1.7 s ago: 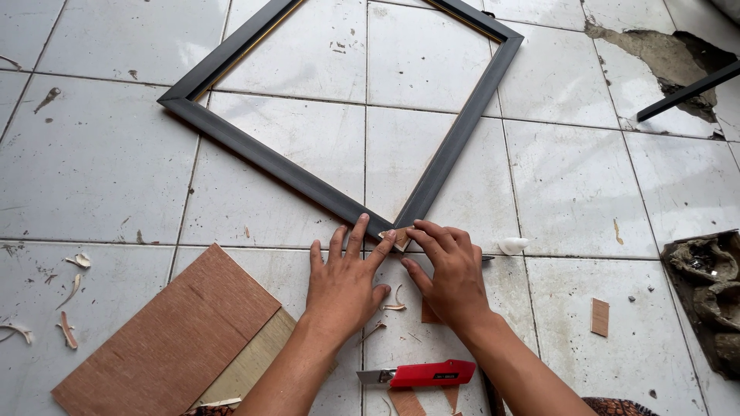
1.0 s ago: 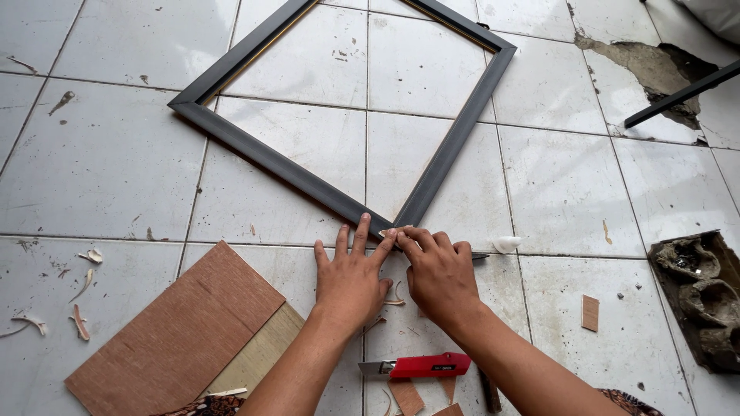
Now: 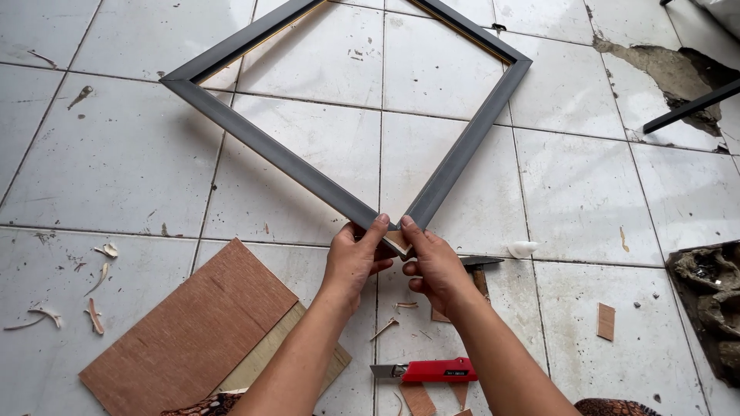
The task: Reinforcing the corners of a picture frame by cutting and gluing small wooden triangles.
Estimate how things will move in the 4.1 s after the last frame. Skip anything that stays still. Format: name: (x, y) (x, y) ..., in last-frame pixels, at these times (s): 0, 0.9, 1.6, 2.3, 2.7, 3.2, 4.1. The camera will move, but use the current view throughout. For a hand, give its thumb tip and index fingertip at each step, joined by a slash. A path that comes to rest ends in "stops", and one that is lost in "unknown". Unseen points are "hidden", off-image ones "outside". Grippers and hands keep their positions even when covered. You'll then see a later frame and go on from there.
dark gray picture frame: (361, 95) (406, 101) (390, 128) (345, 101) (361, 122) stops
red utility knife: (430, 371) (430, 371) (430, 371) (430, 371) (424, 363) (491, 371) (433, 384)
small plywood triangle: (398, 242) (391, 248) (193, 118) (152, 62) (122, 73) stops
small plywood triangle: (459, 393) (459, 393) (459, 393) (459, 393) (449, 394) (436, 396) (362, 358)
left hand: (389, 217)/(375, 227) (387, 229)/(375, 241) (317, 174)/(315, 166) (368, 222)/(344, 208) (370, 266)/(350, 239) (437, 406)/(424, 386) (354, 356)/(356, 374)
right hand: (404, 216)/(400, 242) (439, 199)/(418, 199) (478, 207)/(458, 202) (406, 255)/(390, 266) (450, 383)/(435, 354) (493, 394)/(497, 356) outside/(422, 405)

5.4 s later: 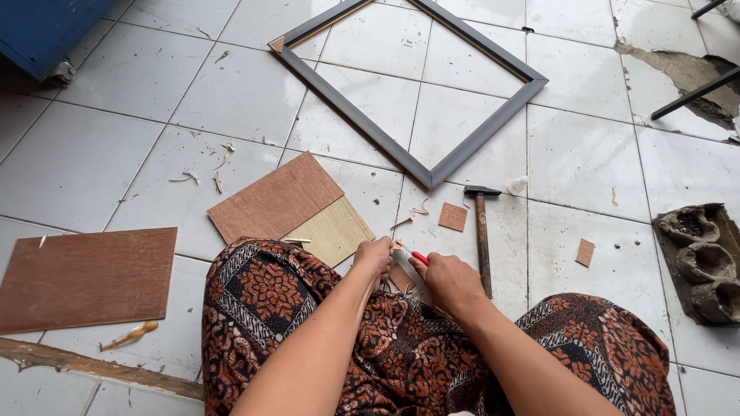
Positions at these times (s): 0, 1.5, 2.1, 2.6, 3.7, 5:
red utility knife: (421, 259) (441, 229) (435, 241) (426, 262) (425, 261) hidden
small plywood triangle: (392, 245) (418, 258) (399, 239) (394, 240) (394, 239) (416, 224)
left hand: (389, 246)/(393, 254) (432, 271)/(419, 235) (391, 231)/(401, 245) (387, 236)/(394, 247) (388, 234)/(394, 246) (416, 235)/(413, 236)
right hand: (414, 257)/(431, 272) (419, 255)/(425, 251) (430, 238)/(426, 261) (418, 259)/(430, 282) (417, 258)/(430, 280) (448, 238)/(452, 243)

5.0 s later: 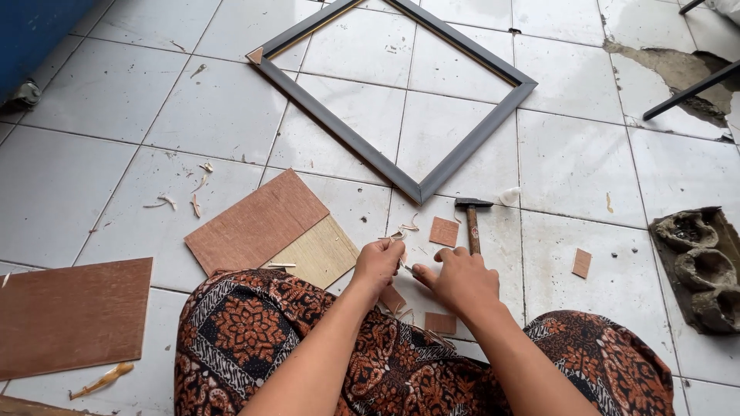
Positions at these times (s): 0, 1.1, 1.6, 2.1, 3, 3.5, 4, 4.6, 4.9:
small white glue bottle: (509, 196) (433, 188) (434, 189) (438, 187) (420, 189) (421, 190) (433, 197) (501, 182) (501, 191)
small plywood triangle: (399, 240) (409, 183) (410, 185) (409, 185) (404, 179) (404, 178) (402, 176) (420, 185) (422, 189)
left hand: (401, 250)/(397, 252) (403, 181)/(409, 175) (402, 184)/(409, 177) (400, 186)/(408, 179) (397, 180)/(404, 171) (396, 179)/(403, 171) (393, 178)/(402, 169) (407, 188)/(415, 179) (407, 190)/(416, 181)
right hand: (435, 252)/(440, 255) (431, 207)/(439, 216) (428, 205)/(437, 213) (436, 205)/(442, 216) (415, 203)/(425, 215) (416, 204)/(426, 214) (429, 210)/(438, 221) (500, 196)/(507, 191) (505, 216)/(530, 213)

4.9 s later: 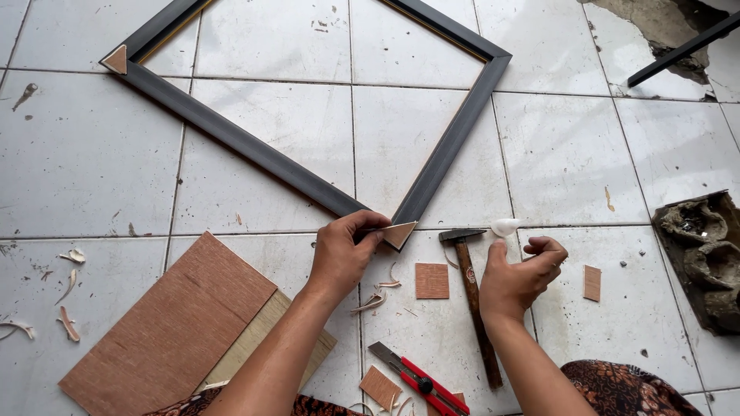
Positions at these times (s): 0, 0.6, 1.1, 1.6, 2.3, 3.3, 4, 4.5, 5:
dark gray picture frame: (317, 77) (317, 77) (317, 77) (317, 77) (317, 77) (323, 74) (327, 62) (434, 77) (396, 87)
small plywood triangle: (399, 233) (399, 240) (397, 237) (396, 236) (394, 237) (396, 229) (401, 230) (341, 206) (200, 104)
left hand: (379, 238)/(390, 224) (380, 241)/(391, 220) (377, 237)/(379, 224) (374, 239)/(380, 235) (372, 238)/(385, 239) (389, 233)/(382, 218) (397, 222)/(394, 229) (333, 165)/(348, 189) (326, 178)/(337, 160)
right hand: (500, 242)/(533, 240) (395, 255)/(420, 221) (400, 250)/(415, 222) (401, 246)/(406, 232) (402, 244)/(404, 230) (413, 218)/(409, 229) (420, 212)/(414, 238) (518, 171)/(493, 175) (456, 212)/(431, 214)

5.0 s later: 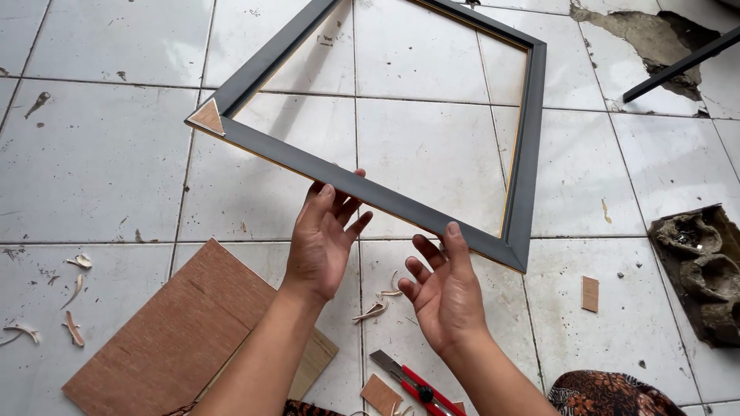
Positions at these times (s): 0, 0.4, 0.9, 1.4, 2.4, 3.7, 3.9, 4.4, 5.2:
dark gray picture frame: (399, 104) (355, 110) (364, 117) stops
red utility knife: (419, 388) (419, 388) (419, 388) (419, 388) (429, 323) (408, 313) (423, 344) (474, 350) (418, 324)
small plywood triangle: (207, 118) (152, 111) (130, 118) stops
small reddish plywood piece: (426, 295) (426, 295) (426, 295) (403, 331) (401, 312) (405, 306) (403, 309) (414, 322) (409, 318)
left hand: (328, 192)/(339, 173) (314, 194)/(263, 181) (356, 313)/(345, 282) (357, 389)/(349, 357) (393, 330)/(389, 327) (397, 322)/(381, 318) (396, 323)/(380, 317) (408, 335)/(411, 324) (393, 337)/(391, 335)
right hand: (456, 228)/(431, 227) (410, 267)/(408, 278) (422, 340)/(425, 312) (416, 337)/(419, 319) (431, 341)/(425, 341) (418, 332)/(422, 329) (430, 364)/(433, 362) (471, 368)/(459, 369) (426, 343)/(429, 343)

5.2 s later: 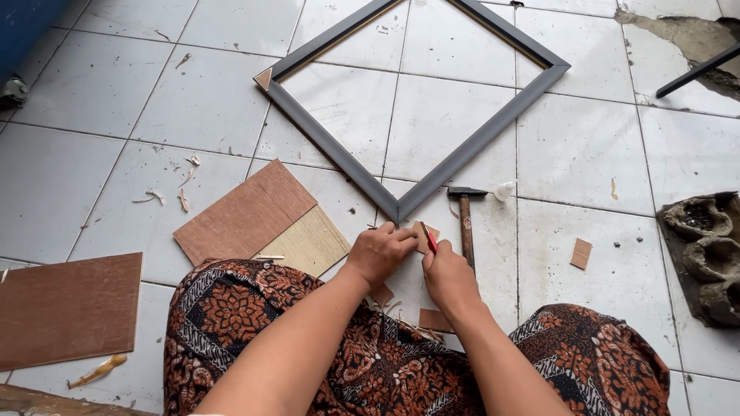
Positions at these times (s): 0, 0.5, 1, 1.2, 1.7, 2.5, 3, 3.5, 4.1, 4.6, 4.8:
red utility knife: (430, 240) (426, 236) (441, 275) (446, 286) (442, 252) (445, 246) (416, 254) (408, 278) (405, 276) stops
small reddish plywood piece: (424, 237) (424, 235) (426, 242) (421, 241) (408, 281) (383, 255) (387, 261) (378, 252) stops
left hand: (409, 246)/(408, 246) (418, 246)/(408, 242) (418, 249)/(405, 244) (415, 247)/(407, 239) (407, 277)/(405, 259) (376, 250)/(374, 246) (387, 247)/(390, 268) (368, 250)/(378, 258) stops
right hand: (434, 252)/(438, 260) (431, 247)/(436, 254) (443, 288)/(448, 295) (447, 299)/(452, 306) (420, 275)/(429, 264) (419, 261)/(426, 255) (383, 278)/(397, 274) (401, 280)/(418, 295) (398, 277)/(415, 287) stops

